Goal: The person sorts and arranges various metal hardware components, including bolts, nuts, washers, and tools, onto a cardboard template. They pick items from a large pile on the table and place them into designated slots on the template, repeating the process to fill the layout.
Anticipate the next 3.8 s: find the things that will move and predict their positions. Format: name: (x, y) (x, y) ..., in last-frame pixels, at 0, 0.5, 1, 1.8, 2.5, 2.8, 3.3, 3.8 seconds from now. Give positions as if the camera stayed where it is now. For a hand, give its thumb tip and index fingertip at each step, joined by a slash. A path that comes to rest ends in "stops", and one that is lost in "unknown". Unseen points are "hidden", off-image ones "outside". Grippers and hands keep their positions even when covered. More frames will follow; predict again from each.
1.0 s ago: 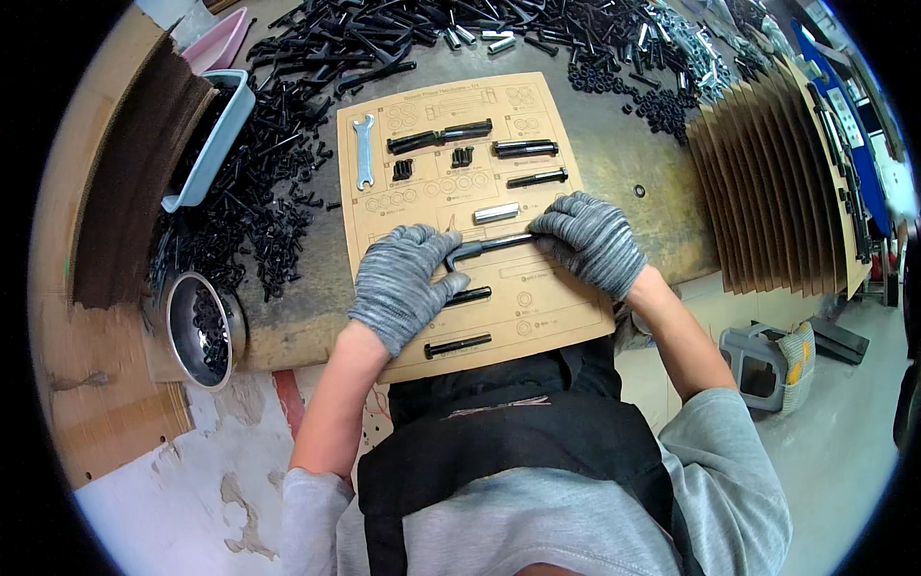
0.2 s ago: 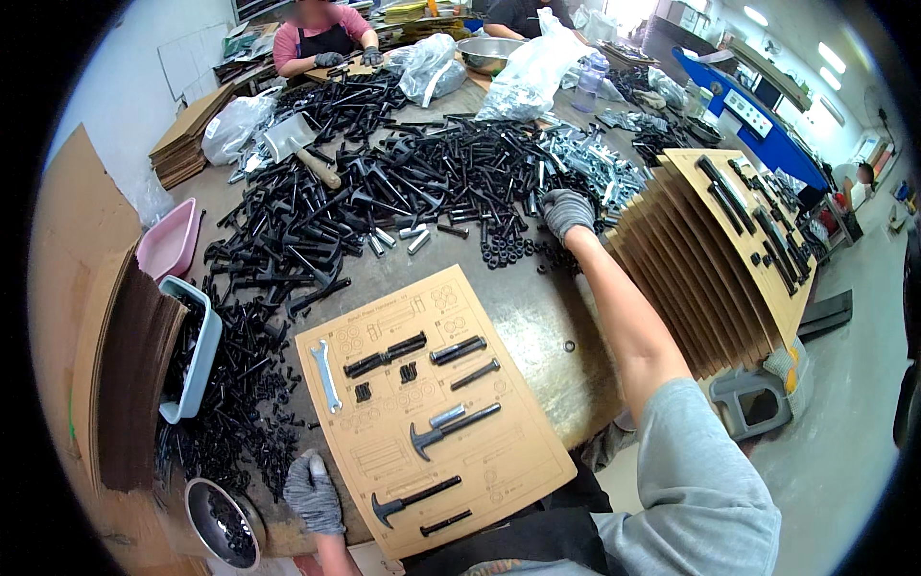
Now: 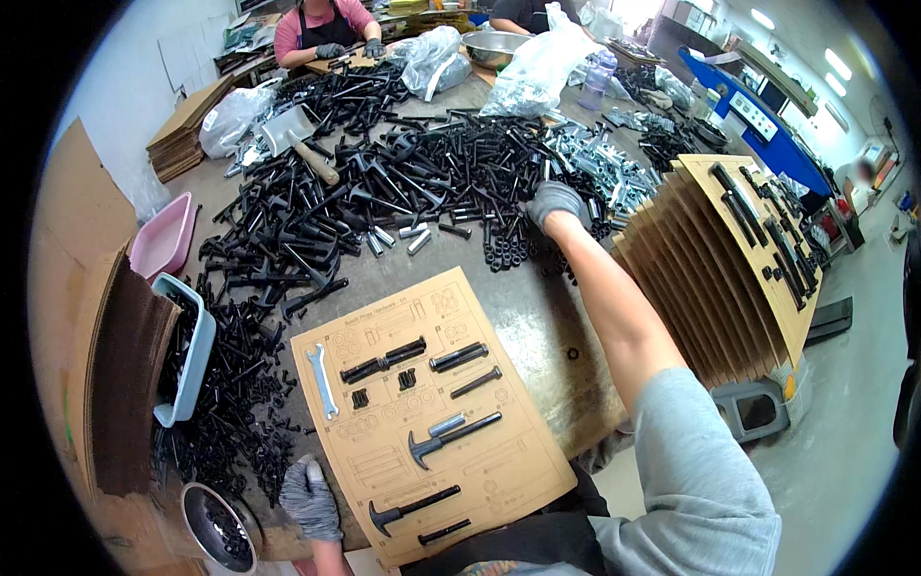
silver metal sleeve: hidden (476, 311) (402, 500) (401, 501) (401, 501) (401, 501) (401, 501) hidden
left hand: (310, 465)/(307, 460) (316, 461)/(309, 448) (320, 463)/(313, 448) (181, 370)/(178, 357) (179, 343)/(176, 334) (485, 449)/(480, 441) (473, 467)/(460, 456) (463, 471)/(456, 455)
right hand: (524, 203)/(542, 199) (495, 316)/(504, 308) (425, 480)/(436, 466) (522, 287)/(526, 290) (536, 276)/(533, 273) (536, 350)/(532, 347) (520, 443)/(518, 428) (522, 449)/(519, 429)

